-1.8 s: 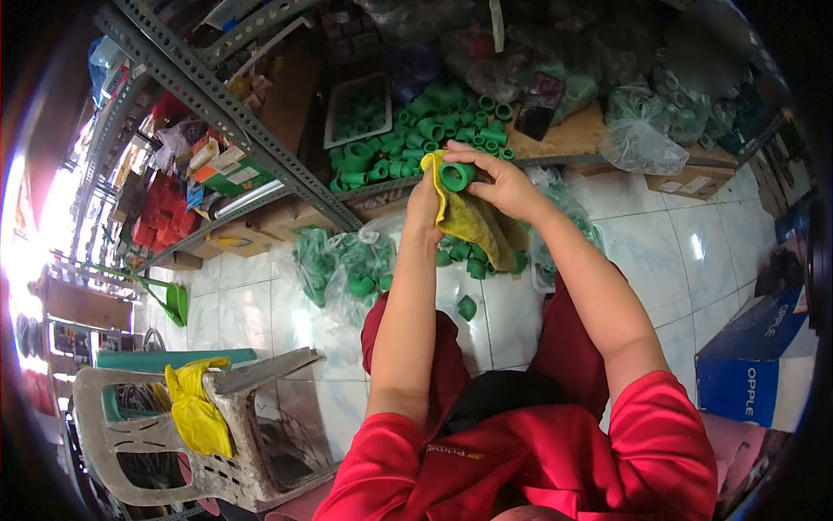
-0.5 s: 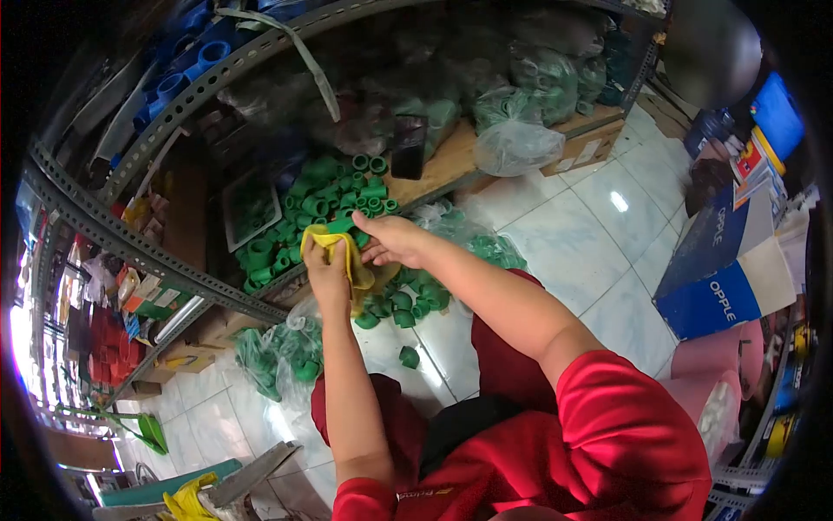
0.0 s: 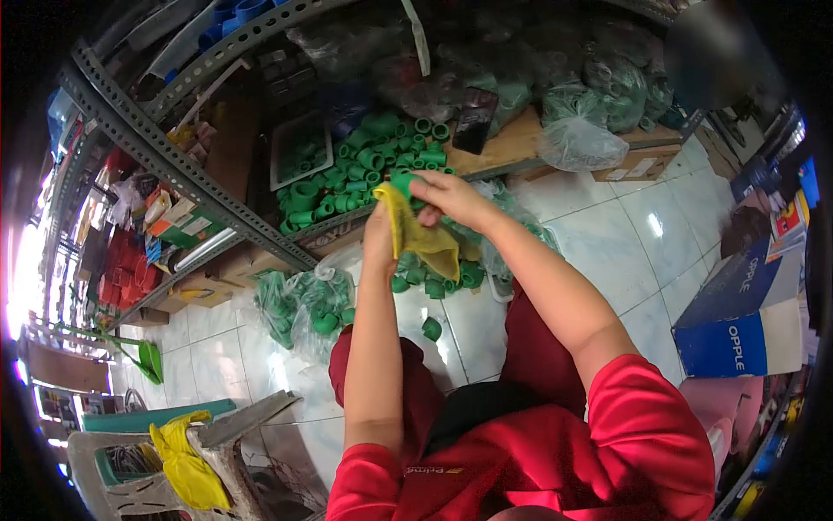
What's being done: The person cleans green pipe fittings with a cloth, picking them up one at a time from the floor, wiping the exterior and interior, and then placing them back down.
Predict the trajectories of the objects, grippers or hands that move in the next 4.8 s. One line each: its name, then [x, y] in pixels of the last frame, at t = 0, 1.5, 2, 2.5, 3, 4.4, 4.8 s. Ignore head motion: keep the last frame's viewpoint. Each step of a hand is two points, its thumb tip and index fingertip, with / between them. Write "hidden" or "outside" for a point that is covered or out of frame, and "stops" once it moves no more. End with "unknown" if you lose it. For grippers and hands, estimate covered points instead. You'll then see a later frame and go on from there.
yellow cleaning cloth: [416, 232] [376, 245] [288, 257] [220, 265] [220, 264] [241, 247] [281, 245]
green elbow pipe fitting: [406, 188] [382, 215] [430, 230] [430, 242] hidden hidden hidden
green elbow pipe fitting: hidden hidden [382, 269] [382, 269] [382, 269] [400, 284] [376, 237]
left hand: [391, 195]/[407, 192] [358, 210]/[375, 205] [243, 250]/[263, 234] [213, 266]/[225, 258] [208, 269]/[216, 262] [222, 248]/[232, 244] [258, 229]/[252, 234]
right hand: [415, 190]/[404, 177] [390, 233]/[372, 205] [433, 239]/[426, 219] [433, 249]/[433, 235] [414, 287]/[413, 285] [398, 287]/[402, 271] [381, 233]/[371, 227]

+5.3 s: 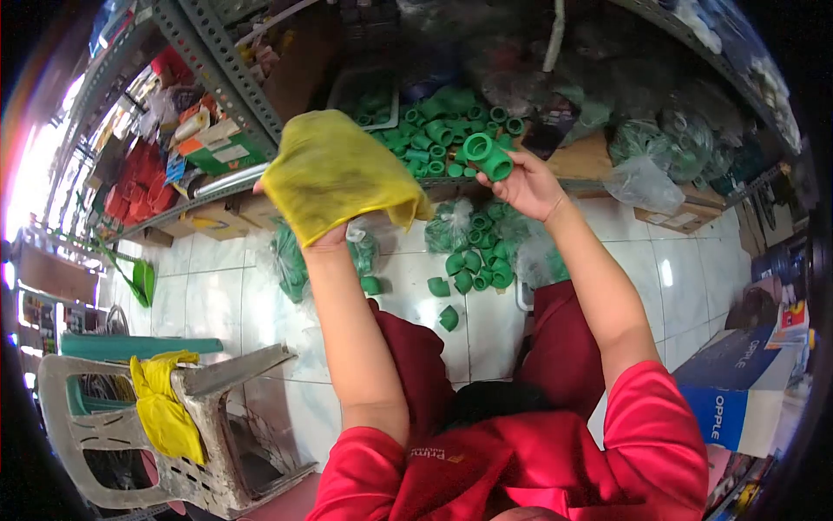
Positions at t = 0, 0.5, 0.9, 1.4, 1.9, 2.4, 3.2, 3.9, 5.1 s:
yellow cleaning cloth: [338, 176] [485, 180] [456, 188] [360, 184] [338, 194] [309, 170] [296, 231] [235, 282] [240, 271]
green elbow pipe fitting: [488, 155] [477, 173] [470, 187] [499, 236] hidden hidden hidden hidden hidden
left hand: [280, 176]/[314, 145] [457, 156]/[467, 151] [420, 158]/[441, 157] [309, 172]/[334, 156] [286, 183]/[305, 166] [247, 198]/[251, 156] [294, 198]/[278, 195] [235, 255]/[220, 258] [260, 246]/[244, 252]
right hand: [511, 153]/[484, 153] [491, 175]/[486, 158] [478, 198]/[470, 182] [498, 255]/[501, 241] [499, 223]/[506, 212] [493, 240]/[495, 234] [447, 301]/[447, 301] [359, 294]/[352, 289] [371, 305]/[364, 285]

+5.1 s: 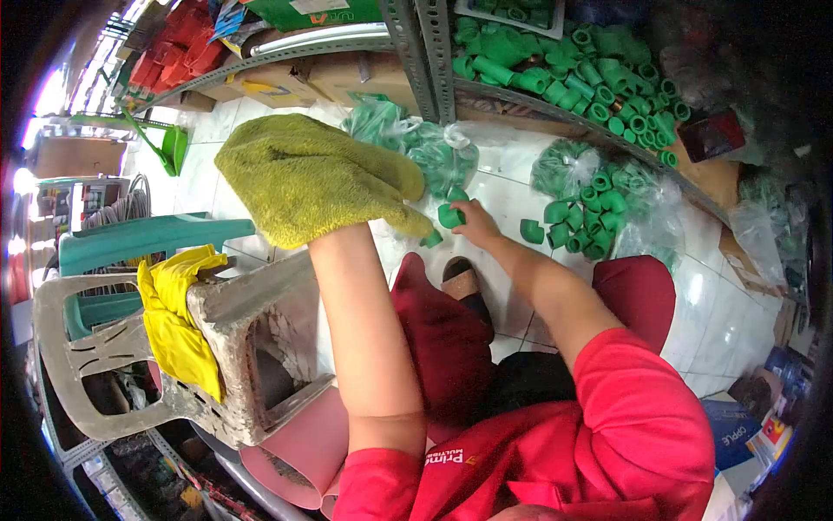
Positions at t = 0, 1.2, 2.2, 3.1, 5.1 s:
yellow cleaning cloth: [312, 176] [673, 222] [485, 113] [475, 114] [650, 181]
green elbow pipe fitting: [450, 215] [695, 208] [541, 205] [528, 218] [528, 218]
green elbow pipe fitting: [531, 231] [531, 231] [531, 231] [533, 241] [683, 167]
left hand: [354, 143]/[325, 145] [702, 170]/[703, 170] [489, 52]/[488, 45] [447, 41]/[466, 32] [664, 190]/[666, 156]
right hand: [455, 230]/[454, 204] [710, 234]/[712, 209] [546, 220]/[548, 199] [547, 241]/[543, 228] [697, 208]/[705, 177]

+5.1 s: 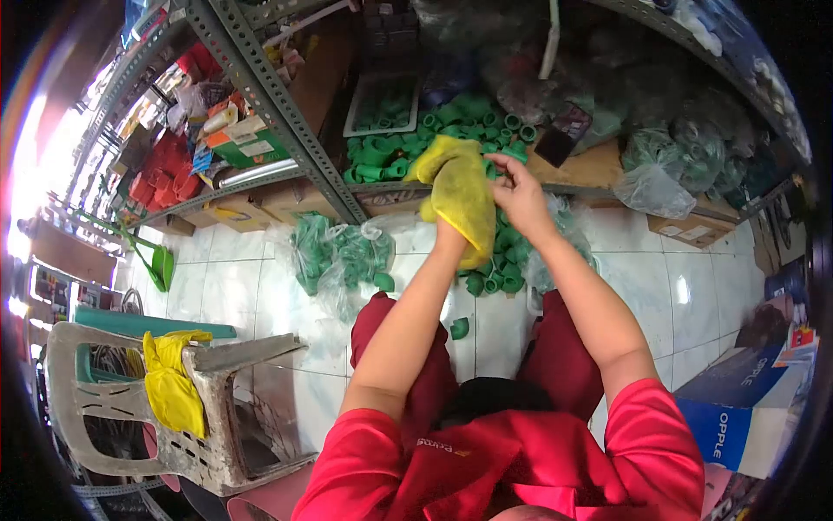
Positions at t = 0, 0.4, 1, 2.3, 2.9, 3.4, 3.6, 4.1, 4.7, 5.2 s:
yellow cleaning cloth: [459, 193] [487, 230] [473, 214] [456, 181] [470, 189] [479, 199] [478, 194] [468, 217] [462, 185] [463, 215]
green elbow pipe fitting: [491, 169] [499, 189] [483, 172] [494, 176] [508, 184] [515, 195] [519, 191] [496, 156] [499, 171] [488, 181]
left hand: [474, 193]/[466, 170] [494, 181]/[503, 170] [468, 165]/[480, 158] [470, 173]/[467, 159] [506, 196]/[495, 173] [502, 192]/[504, 168] [504, 202]/[504, 174] [455, 163]/[478, 165] [487, 180]/[475, 157] [459, 168]/[472, 162]
right hand: [483, 185]/[488, 163] [509, 199]/[506, 168] [497, 173]/[490, 153] [490, 186]/[493, 161] [511, 162]/[504, 165] [512, 171]/[504, 186] [516, 168]/[509, 184] [503, 164]/[500, 151] [496, 192]/[498, 156] [495, 198]/[491, 163]

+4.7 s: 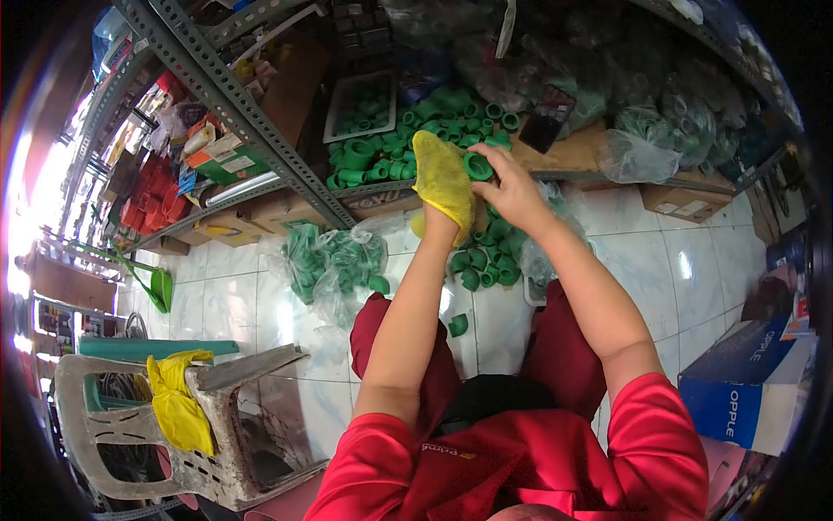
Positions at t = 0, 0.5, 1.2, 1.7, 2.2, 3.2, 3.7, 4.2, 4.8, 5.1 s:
yellow cleaning cloth: [442, 182] [446, 213] [436, 197] [451, 189] [461, 200] [439, 194] [440, 178] [435, 193] [445, 194] [448, 203]
green elbow pipe fitting: [478, 165] [467, 176] [462, 174] [483, 161] [488, 168] [485, 154] [473, 165] [468, 168] [477, 167] [475, 166]
left hand: [467, 175]/[453, 153] [437, 165]/[450, 158] [424, 160]/[433, 152] [478, 181]/[469, 162] [480, 182]/[474, 166] [425, 156]/[449, 154] [449, 175]/[448, 162] [447, 172]/[438, 154] [459, 171]/[448, 150] [451, 168]/[452, 152]
right hand: [477, 187]/[475, 149] [475, 193]/[469, 158] [470, 189]/[456, 156] [481, 163]/[476, 155] [487, 158]/[483, 159] [507, 147]/[490, 158] [490, 167]/[480, 171] [493, 157]/[480, 177] [465, 189]/[476, 151] [486, 170]/[475, 154]

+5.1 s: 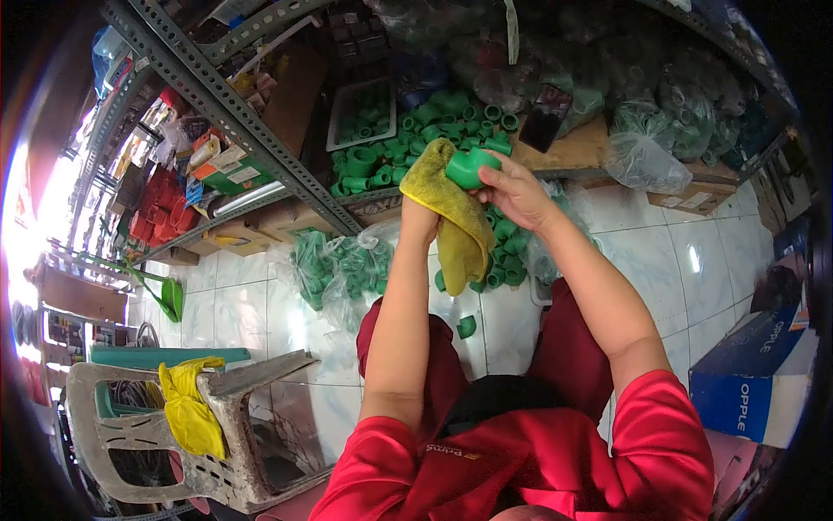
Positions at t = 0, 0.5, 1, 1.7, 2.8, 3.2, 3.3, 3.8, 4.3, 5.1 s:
yellow cleaning cloth: [448, 206] [424, 194] [460, 197] [443, 209] [459, 224] [439, 215] [442, 218] [457, 239] [453, 237] [429, 212]
green elbow pipe fitting: [471, 168] [501, 145] [498, 177] [469, 176] [466, 181] [464, 183] [465, 184] [483, 197] [468, 202] [485, 173]
left hand: [449, 171]/[449, 156] [403, 166]/[415, 159] [472, 188]/[467, 171] [455, 180]/[459, 172] [453, 184]/[452, 173] [449, 186]/[453, 180] [454, 188]/[459, 184] [472, 206]/[469, 196] [469, 208]/[472, 199] [437, 191]/[440, 181]
right hand: [481, 171]/[471, 156] [525, 131]/[496, 135] [501, 149]/[492, 161] [479, 186]/[471, 157] [479, 187]/[472, 182] [475, 202]/[465, 171] [478, 202]/[464, 166] [495, 190]/[484, 174] [483, 217]/[460, 185] [495, 175]/[486, 154]

